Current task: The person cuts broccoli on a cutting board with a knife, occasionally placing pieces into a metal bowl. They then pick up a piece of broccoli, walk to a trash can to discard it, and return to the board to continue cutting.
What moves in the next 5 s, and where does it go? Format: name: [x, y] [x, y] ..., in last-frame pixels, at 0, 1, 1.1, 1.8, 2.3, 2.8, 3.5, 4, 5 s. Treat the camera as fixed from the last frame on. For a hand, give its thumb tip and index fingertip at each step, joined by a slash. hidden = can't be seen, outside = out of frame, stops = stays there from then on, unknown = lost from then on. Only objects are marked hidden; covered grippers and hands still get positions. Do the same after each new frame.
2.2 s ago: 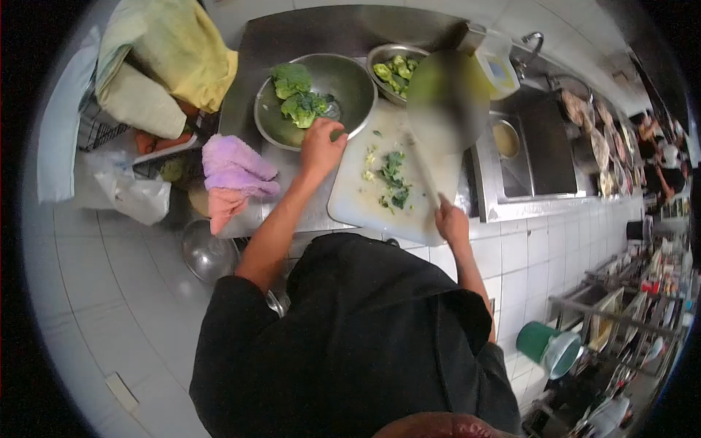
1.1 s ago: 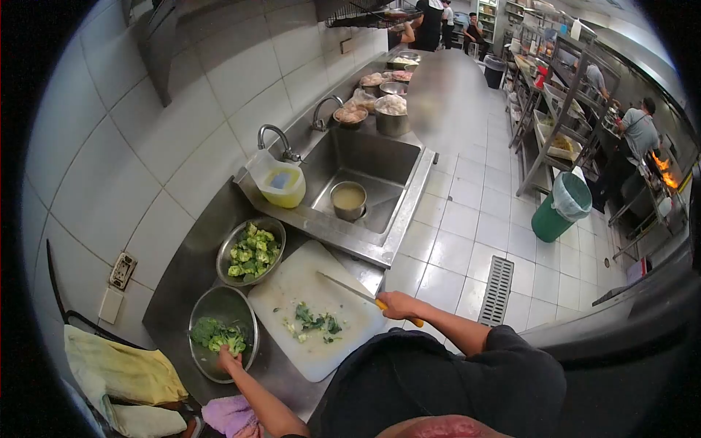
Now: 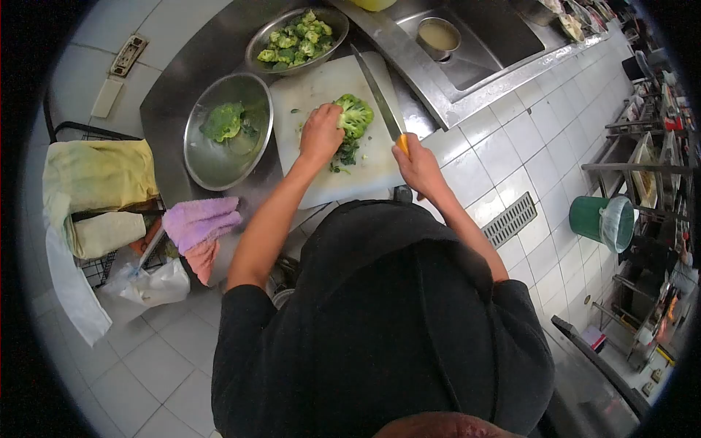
knife with yellow-orange handle: [388, 114] [361, 96] [357, 93] [391, 115] [400, 130] [394, 139] [383, 118] [348, 95] [338, 93]
broccoli head with stalk: [350, 116] [348, 120] [346, 119] [338, 128] [343, 131] [332, 127] [345, 117] stops
left hand: [339, 129]/[340, 113] [351, 133]/[343, 111] [351, 134]/[343, 111] [342, 130]/[341, 115] [343, 116]/[341, 116] [275, 25]/[271, 29] [338, 131]/[325, 113] [341, 133]/[334, 113] [338, 126]/[333, 106]
right hand: [396, 148]/[404, 142] [369, 128]/[379, 121] [364, 128]/[375, 120] [389, 145]/[399, 132] [403, 156]/[411, 152] [399, 166]/[407, 162] [391, 150]/[400, 142] [359, 128]/[368, 119] [361, 118]/[361, 91]

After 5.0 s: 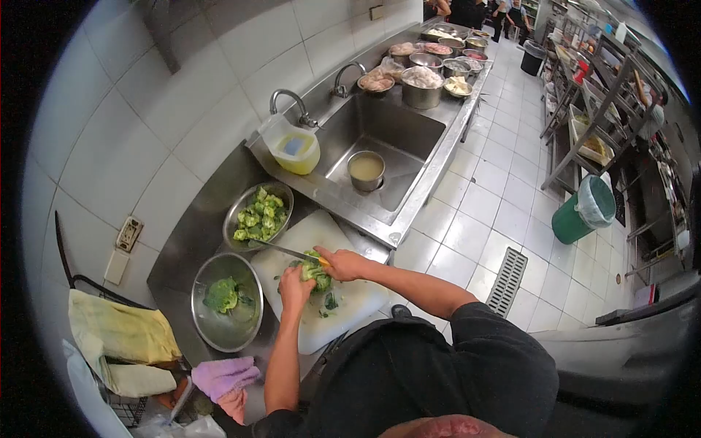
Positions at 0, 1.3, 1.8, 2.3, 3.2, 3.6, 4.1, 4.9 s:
knife with yellow-orange handle: [301, 256] [294, 260] [298, 258] [299, 256] [327, 244] [358, 255] [369, 261] [312, 273]
broccoli head with stalk: [314, 272] [309, 281] [309, 280] [310, 280] [299, 280] [294, 281] [294, 281] [305, 285]
small broccoli floret: hidden hidden hidden hidden [326, 279] [329, 276] [241, 229] hidden
left hand: [311, 281]/[301, 267] [304, 285]/[294, 269] [304, 286]/[294, 270] [305, 288]/[295, 271] [294, 291]/[283, 278] [327, 284]/[331, 280] [261, 235]/[251, 230] [310, 294]/[293, 290]
right hand: [324, 269]/[317, 249] [317, 274]/[309, 258] [318, 273]/[308, 255] [317, 270]/[309, 254] [342, 261]/[344, 250] [370, 275]/[371, 265] [380, 281]/[381, 269] [328, 289]/[335, 282]

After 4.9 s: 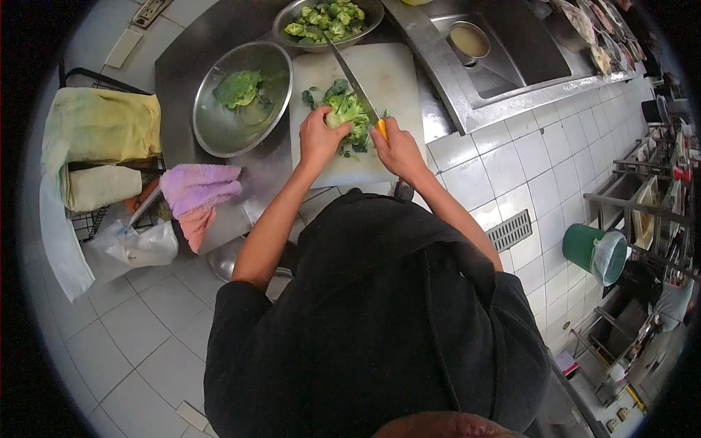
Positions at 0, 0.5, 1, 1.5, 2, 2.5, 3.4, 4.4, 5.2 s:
knife with yellow-orange handle: [366, 104] [360, 85] [360, 98] [380, 106] [356, 96] [380, 91] [438, 146] [428, 143] [432, 151]
broccoli floret: hidden hidden [371, 98] [371, 98] [371, 98] [371, 98] [387, 84] [386, 86] [351, 24]
left hand: [348, 126]/[329, 111] [345, 123]/[326, 107] [342, 122]/[325, 108] [347, 125]/[339, 105] [346, 125]/[338, 106] [336, 133]/[330, 112] [382, 88]/[385, 78] [376, 94]/[378, 81] [352, 38]/[339, 27]
right hand: [374, 132]/[385, 128] [365, 115]/[375, 111] [366, 128]/[376, 126] [383, 132]/[394, 130] [361, 123]/[371, 120] [382, 119]/[393, 117] [442, 171]/[449, 169] stops

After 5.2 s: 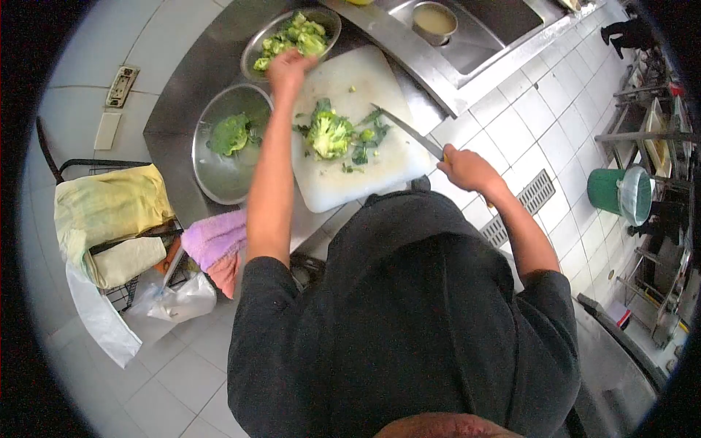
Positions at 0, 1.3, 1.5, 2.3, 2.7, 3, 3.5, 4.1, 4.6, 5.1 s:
knife with yellow-orange handle: [427, 145] [439, 145] [435, 148] [350, 126] [343, 111] [334, 118] [357, 96] [340, 123] [327, 113] [350, 108]
small broccoli floret: [367, 135] [342, 77] [281, 41] hidden hidden hidden hidden hidden hidden hidden
left hand: [316, 58]/[301, 51] [337, 84]/[339, 71] [293, 52]/[281, 34] [333, 156]/[323, 141] [330, 154]/[319, 143] [332, 153]/[320, 141] [322, 150]/[313, 133] [330, 156]/[323, 141] [325, 152]/[314, 140] [320, 150]/[309, 137]
right hand: [441, 164]/[450, 158] [448, 166]/[458, 170] [444, 168]/[453, 170] [363, 149]/[374, 144] [351, 135]/[363, 130] [348, 143]/[360, 137] [371, 121]/[381, 118] [355, 144]/[365, 138] [339, 140]/[349, 134] [362, 135]/[372, 129]

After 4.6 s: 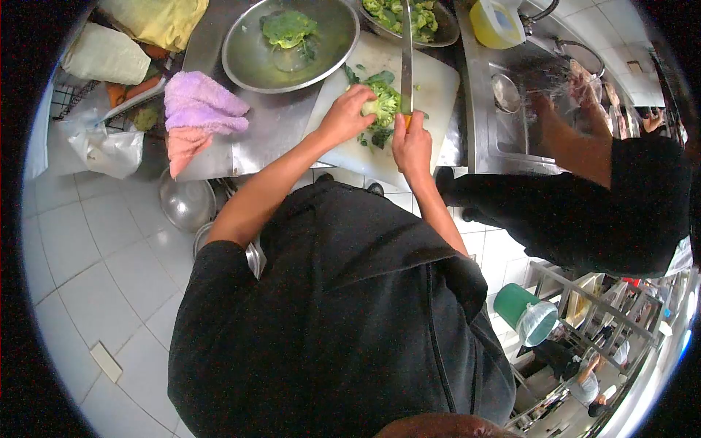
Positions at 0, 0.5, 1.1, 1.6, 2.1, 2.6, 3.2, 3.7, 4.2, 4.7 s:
knife with yellow-orange handle: [406, 90] [417, 101] [400, 99] [395, 102] [423, 103] [392, 110] [386, 104] [413, 104] [412, 114] [397, 111]
broccoli head with stalk: [381, 104] [382, 103] [383, 109] [380, 107] [378, 107] [371, 113] [372, 109] [374, 104] [372, 104] [378, 120]
left hand: [373, 115]/[373, 98] [367, 110]/[368, 91] [374, 122]/[375, 110] [371, 122]/[373, 111] [367, 116]/[367, 92] [363, 104]/[352, 100] [365, 100]/[359, 96] [362, 96]/[358, 96] [357, 120]/[357, 98] [377, 112]/[364, 113]
right hand: [396, 117]/[405, 119] [408, 127]/[416, 130] [395, 127]/[403, 129] [390, 127]/[398, 130] [414, 126]/[421, 131] [387, 135]/[396, 139] [381, 132]/[390, 133] [407, 128]/[415, 132] [403, 138]/[410, 142] [390, 137]/[400, 139]

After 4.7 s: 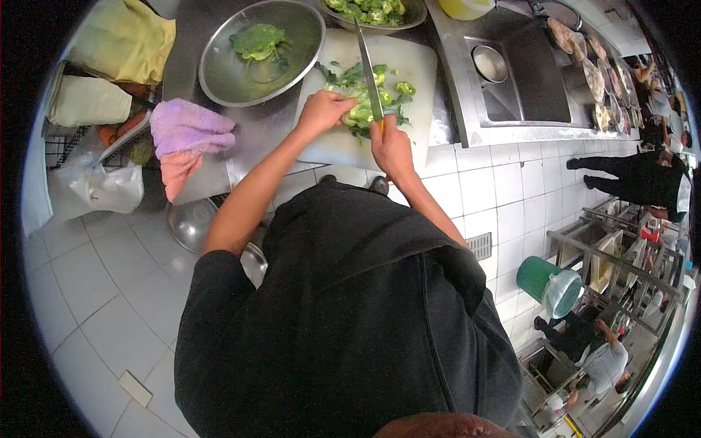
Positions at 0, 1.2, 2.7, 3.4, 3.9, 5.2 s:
knife with yellow-orange handle: [375, 99] [393, 106] [366, 116] [359, 116] [360, 113] [382, 119]
broccoli head with stalk: [358, 111] [352, 102] [358, 127] [352, 125] [353, 124] [345, 127]
left hand: [355, 103]/[344, 107] [336, 105]/[330, 99] [344, 139]/[342, 121] [339, 138]/[338, 120] [341, 134]/[340, 120] [338, 134]/[334, 116]
right hand: [373, 125]/[383, 125] [392, 133]/[401, 137] [368, 148]/[377, 148] [359, 144]/[371, 145] [362, 144]/[373, 145] [377, 147]/[387, 149]

